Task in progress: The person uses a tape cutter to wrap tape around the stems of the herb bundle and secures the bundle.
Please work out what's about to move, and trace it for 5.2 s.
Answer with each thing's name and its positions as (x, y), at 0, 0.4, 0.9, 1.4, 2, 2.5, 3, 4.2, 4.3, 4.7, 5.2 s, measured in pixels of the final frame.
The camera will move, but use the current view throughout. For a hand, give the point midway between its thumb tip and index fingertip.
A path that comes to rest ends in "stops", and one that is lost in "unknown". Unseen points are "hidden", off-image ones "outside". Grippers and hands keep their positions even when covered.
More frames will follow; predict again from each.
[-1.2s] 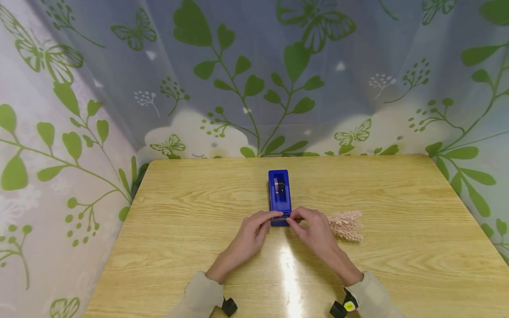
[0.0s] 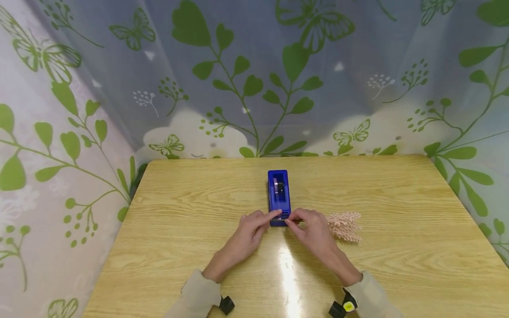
pink dried herb bundle: (336, 226) (338, 227) (337, 231) (337, 225) (337, 222) (339, 216) (337, 214) (337, 242) (337, 242) (337, 239) (337, 238)
left hand: (274, 215) (274, 219) (274, 221) (272, 221) (273, 223) (274, 221) (275, 222) (269, 242) stops
right hand: (285, 219) (286, 219) (286, 222) (285, 220) (286, 221) (286, 220) (284, 220) (288, 242) stops

